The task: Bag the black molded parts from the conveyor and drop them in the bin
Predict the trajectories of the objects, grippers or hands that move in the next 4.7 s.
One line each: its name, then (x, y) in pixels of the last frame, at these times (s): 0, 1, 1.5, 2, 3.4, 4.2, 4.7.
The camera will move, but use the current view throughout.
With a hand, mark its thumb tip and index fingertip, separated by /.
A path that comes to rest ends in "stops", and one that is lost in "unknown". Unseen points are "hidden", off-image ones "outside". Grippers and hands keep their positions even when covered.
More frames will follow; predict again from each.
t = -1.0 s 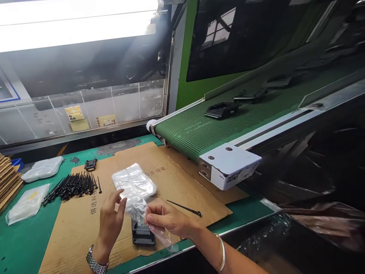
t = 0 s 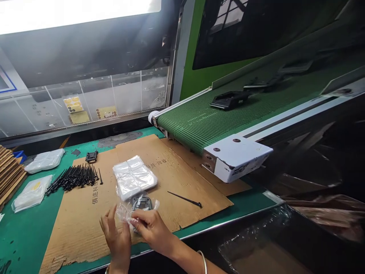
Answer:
black molded part: (142, 207) (169, 218) (169, 227) (146, 240) (135, 223) (120, 226) (120, 239)
clear plastic bag: (135, 212) (124, 221) (125, 224) (123, 218) (142, 227) (136, 238) (125, 250)
left hand: (124, 216)/(118, 206) (115, 221)/(116, 223) (117, 224)/(118, 221) (123, 227)/(125, 223) (166, 262)/(172, 265) (118, 222)/(116, 218) (116, 228)/(116, 229)
right hand: (129, 219)/(134, 230) (165, 232)/(163, 238) (170, 248)/(165, 252) (148, 237)/(153, 254) (144, 221)/(146, 214) (163, 225)/(163, 228) (127, 266)/(126, 270)

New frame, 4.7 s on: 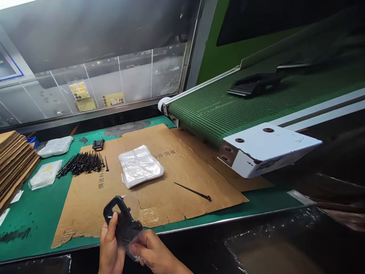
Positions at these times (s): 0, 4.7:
thin black plastic rod: (193, 191) (164, 213)
right hand: (129, 249)/(129, 252) (169, 212)/(165, 219)

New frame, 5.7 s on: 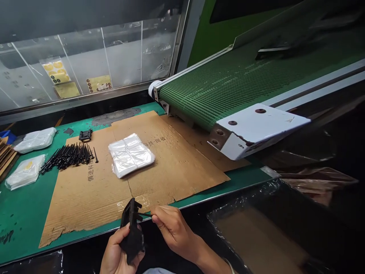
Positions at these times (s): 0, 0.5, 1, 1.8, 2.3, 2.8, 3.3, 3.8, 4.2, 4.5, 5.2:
black molded part: (132, 231) (133, 235) (139, 237) (147, 264) (137, 254) (150, 218) (138, 240) (134, 240) (136, 239) (134, 248) (127, 236)
thin black plastic rod: (153, 217) (157, 242) (153, 235) (157, 251) outside (162, 240) (151, 228) (150, 230) (150, 232) (151, 207) (184, 179)
left hand: (132, 225)/(131, 223) (135, 232)/(136, 228) (138, 233)/(138, 230) (138, 261)/(143, 251) (129, 245)/(133, 237) (124, 208)/(126, 195) (134, 226)/(131, 211) (130, 223)/(127, 218) (129, 227)/(124, 213) (133, 234)/(138, 222) (135, 228)/(137, 244)
right hand: (153, 214)/(156, 229) (153, 245)/(161, 257) (154, 234)/(159, 254) (151, 245)/(157, 263) outside (154, 235)/(154, 239) (154, 227)/(157, 242) (155, 253)/(163, 269) (149, 229)/(151, 248) (159, 207)/(160, 222) (170, 184)/(164, 179)

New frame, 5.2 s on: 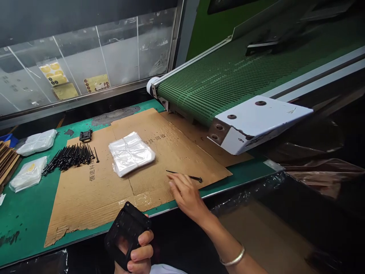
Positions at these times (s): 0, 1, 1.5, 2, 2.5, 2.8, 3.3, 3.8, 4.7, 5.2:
black molded part: (127, 234) (144, 188) (144, 188) (144, 188) (144, 188) (144, 188) (144, 188) (144, 188) (161, 184) (170, 203)
clear plastic bag: hidden hidden (132, 150) (127, 150) (128, 191) (134, 200) (152, 185) (138, 194) (124, 197) (126, 197)
right hand: (170, 182)/(165, 176) (137, 168)/(136, 168) (125, 159)/(129, 159) (118, 137)/(122, 143) (136, 177)/(143, 179) (145, 179)/(153, 188) (143, 205)/(158, 208) (148, 181)/(151, 187) (158, 188)/(156, 197) (168, 215)/(161, 216)

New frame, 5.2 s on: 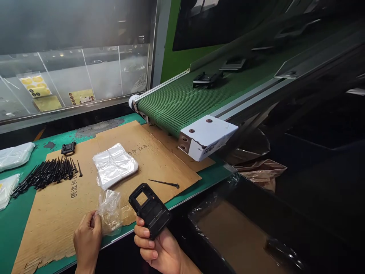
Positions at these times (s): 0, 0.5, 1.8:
black molded part: (149, 210) (127, 224) (121, 205)
clear plastic bag: (109, 211) (115, 206) (131, 210)
left hand: (95, 215)/(98, 215) (107, 221)/(109, 214) unknown
right hand: (147, 222)/(142, 225) (130, 219)/(137, 229) (132, 203)/(131, 206)

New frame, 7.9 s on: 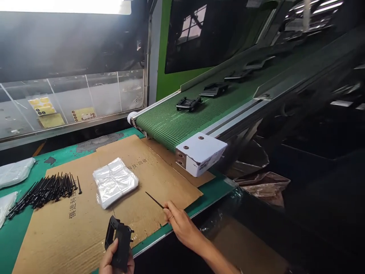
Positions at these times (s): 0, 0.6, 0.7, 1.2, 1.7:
black molded part: hidden (123, 253) (125, 259) (135, 267) (132, 267)
thin black plastic rod: (160, 204) (144, 259) (143, 245) (152, 256) outside
right hand: (164, 208)/(163, 216) (141, 257)/(148, 273) (144, 244)/(150, 262) (155, 253)/(155, 268) outside

